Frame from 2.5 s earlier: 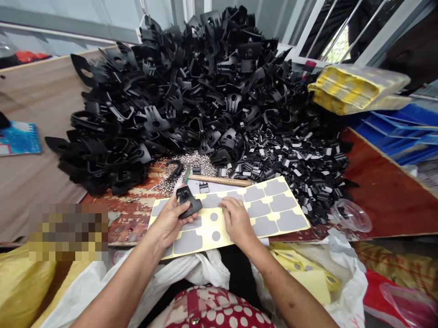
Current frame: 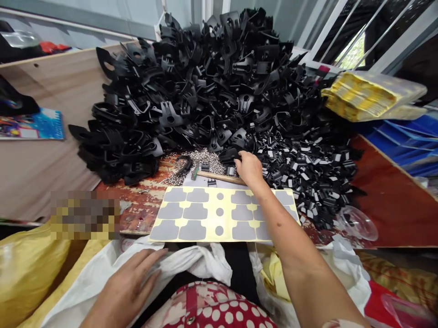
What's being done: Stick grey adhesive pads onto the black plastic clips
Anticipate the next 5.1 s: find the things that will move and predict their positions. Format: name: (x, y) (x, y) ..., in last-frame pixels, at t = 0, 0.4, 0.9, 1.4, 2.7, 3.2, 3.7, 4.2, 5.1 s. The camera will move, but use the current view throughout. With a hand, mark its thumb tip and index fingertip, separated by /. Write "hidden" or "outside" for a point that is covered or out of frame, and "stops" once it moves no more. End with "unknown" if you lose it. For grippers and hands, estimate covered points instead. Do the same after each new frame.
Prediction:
yellow backing sheet of grey pads: (226, 215) (226, 215) (229, 224) (229, 217) stops
black plastic clip: (237, 159) (204, 182) (213, 200) (205, 200) (182, 238) hidden hidden hidden hidden
black plastic clip: (185, 166) (185, 166) (185, 166) (185, 166) (185, 166) (181, 165) (183, 193) (195, 193) (192, 209)
grey adhesive pad: (193, 231) (193, 231) (193, 231) (210, 222) hidden hidden hidden hidden hidden
grey adhesive pad: (196, 211) (196, 211) (196, 211) (196, 211) (196, 211) (196, 211) (195, 215) (200, 228) (197, 217)
left hand: (156, 271)/(166, 252) (187, 216)/(183, 196) (218, 203)/(218, 186) (209, 194)/(210, 186) (178, 239)/(187, 224) (156, 255)/(160, 242) (191, 195)/(185, 181) (203, 192)/(201, 183) (188, 198)/(194, 193)
right hand: (237, 162)/(237, 158) (210, 192)/(209, 197) (205, 245)/(193, 243) (225, 222)/(224, 220) (213, 220)/(213, 207) (184, 169)/(178, 174) (211, 221)/(200, 217) (210, 223)/(210, 216) (208, 209)/(210, 209)

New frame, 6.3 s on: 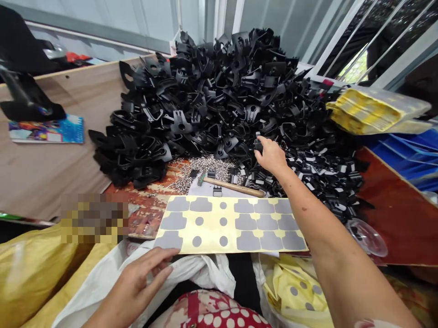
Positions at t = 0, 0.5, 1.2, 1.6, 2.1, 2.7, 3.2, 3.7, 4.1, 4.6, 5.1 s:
yellow backing sheet of grey pads: (231, 224) (231, 224) (231, 224) (231, 224) (231, 224) (231, 224) (231, 224) (231, 224) (236, 229) (255, 221) (257, 223)
black plastic clip: (259, 146) (237, 203) (189, 202) (185, 200) (202, 215) (199, 213) (175, 265) hidden hidden hidden hidden
black plastic clip: hidden hidden hidden hidden hidden hidden hidden hidden (182, 232) (215, 203) (215, 201)
grey adhesive pad: (201, 204) (201, 204) (208, 207) (208, 221) (203, 223) (199, 228) hidden hidden hidden hidden hidden
grey adhesive pad: (168, 240) (168, 240) (168, 240) (168, 240) (168, 240) (168, 240) (168, 240) (168, 240) (168, 240) (168, 240) (194, 232)
left hand: (169, 268)/(178, 252) (213, 230)/(211, 206) (194, 202)/(188, 195) (191, 201)/(183, 192) (196, 202)/(203, 198) (206, 216)/(199, 201) (165, 263)/(180, 246) (162, 262)/(168, 254) (189, 238)/(191, 215) (220, 205)/(220, 192) (221, 202)/(219, 189)
right hand: (258, 150)/(258, 138) (259, 210)/(236, 196) (223, 211)/(214, 207) (223, 224)/(221, 218) (216, 216)/(217, 210) (213, 220)/(211, 214) (229, 196)/(227, 193) (251, 153)/(242, 144) (195, 228)/(183, 217) (235, 226)/(229, 216) (212, 276)/(203, 269)

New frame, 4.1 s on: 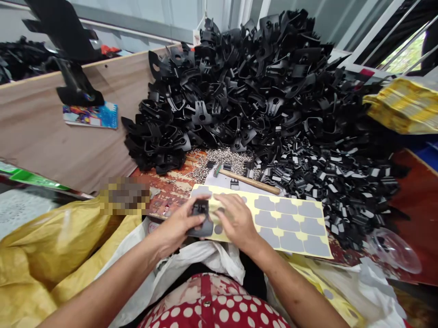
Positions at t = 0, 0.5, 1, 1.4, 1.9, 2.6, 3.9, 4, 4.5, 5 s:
yellow backing sheet of grey pads: (256, 220) (271, 216) (280, 217) (280, 217) (280, 217) (269, 231) (277, 220) (277, 220) (272, 226) (276, 220)
black plastic clip: (201, 218) (231, 195) (231, 193) (228, 208) (226, 208) (173, 216) hidden hidden hidden hidden
black plastic clip: hidden hidden hidden hidden hidden hidden hidden (266, 148) (204, 193) (230, 190)
grey adhesive pad: (193, 226) (193, 226) (213, 220) (229, 216) (227, 216) (180, 224) hidden hidden hidden hidden
grey adhesive pad: (215, 205) (215, 205) (215, 205) (215, 205) (215, 205) (215, 205) (215, 205) (215, 205) (215, 205) (216, 215)
left hand: (207, 224)/(208, 203) (235, 197)/(236, 184) (237, 194)/(235, 182) (226, 195)/(232, 193) (224, 196)/(230, 193) (187, 218)/(181, 201) unknown
right hand: (213, 216)/(203, 204) (249, 219)/(244, 209) (227, 262)/(219, 254) (243, 213)/(243, 208) (240, 213)/(240, 209) (230, 223)/(231, 204) (267, 153)/(262, 145) (265, 153)/(261, 146) (234, 219)/(232, 205) (237, 225)/(228, 218)

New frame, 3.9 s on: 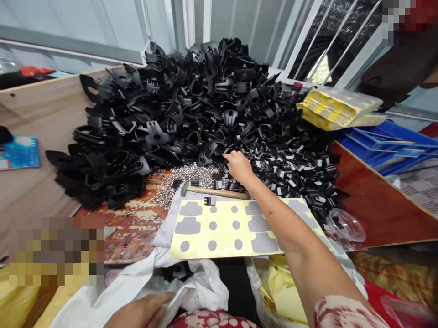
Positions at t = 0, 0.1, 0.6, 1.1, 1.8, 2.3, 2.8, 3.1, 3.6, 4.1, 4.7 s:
yellow backing sheet of grey pads: (248, 227) (248, 227) (243, 235) (245, 227) (245, 230) (245, 230) (245, 230) (228, 217) (233, 240) (236, 239) (246, 218)
black plastic clip: hidden (227, 158) (166, 219) (197, 208) (193, 225) (191, 225) (188, 222) (153, 269) hidden hidden hidden
black plastic clip: hidden hidden hidden hidden hidden hidden hidden hidden hidden (235, 161) (228, 190)
grey adhesive pad: (188, 226) (188, 226) (188, 226) (188, 238) (198, 233) (196, 231) (194, 238) hidden hidden hidden hidden
right hand: (230, 162)/(224, 155) (227, 163)/(222, 156) (204, 238)/(200, 223) (207, 245)/(197, 239) (210, 223)/(212, 218) (207, 224)/(209, 222) (201, 231)/(197, 228) (222, 223)/(224, 210) (229, 168)/(234, 169) (235, 169)/(235, 170) (240, 199)/(237, 202)

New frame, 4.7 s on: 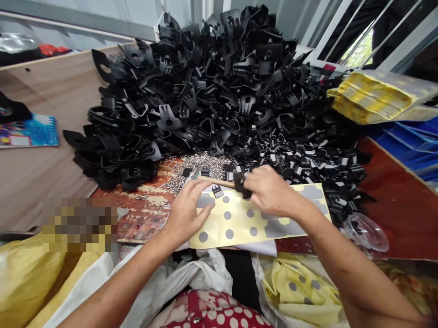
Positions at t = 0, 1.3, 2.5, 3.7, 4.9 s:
yellow backing sheet of grey pads: (259, 215) (257, 227) (257, 227) (194, 218) (192, 220)
black plastic clip: (242, 184) (198, 230) (179, 222) hidden hidden
black plastic clip: hidden hidden hidden (80, 162) (167, 173)
grey adhesive pad: (205, 200) (186, 213) (184, 237) hidden hidden
left hand: (212, 206)/(216, 187) (201, 226)/(207, 216) (188, 225)/(179, 208) (91, 172)/(84, 154) (158, 157)/(161, 166)
right hand: (253, 195)/(250, 198) (209, 211)/(211, 199) (198, 228)/(194, 224) (164, 225)/(162, 209) (221, 207)/(215, 192)

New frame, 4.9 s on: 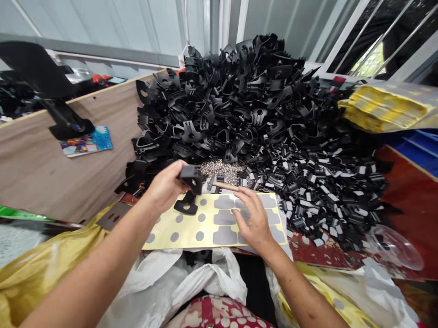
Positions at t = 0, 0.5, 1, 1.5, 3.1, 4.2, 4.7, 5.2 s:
black plastic clip: (192, 177) (221, 204) (230, 207) (227, 222) (184, 269) hidden hidden hidden
black plastic clip: (186, 204) (186, 204) (186, 204) (186, 204) (186, 204) (207, 213) (207, 211) (212, 223)
grey adhesive pad: (224, 218) hidden hidden hidden hidden (226, 222) (229, 232) (212, 232)
left hand: (185, 163)/(187, 170) (228, 211)/(221, 188) (236, 210)/(233, 196) (222, 208)/(226, 205) (177, 280)/(192, 260) (213, 212)/(208, 196) (214, 209)/(207, 196) (207, 211)/(212, 206)
right hand: (239, 209)/(233, 195) (234, 219)/(230, 212) (242, 261)/(235, 259) (241, 223)/(243, 223) (208, 224)/(208, 215) (244, 229)/(235, 226) (243, 230)/(244, 223) (226, 225)/(226, 224)

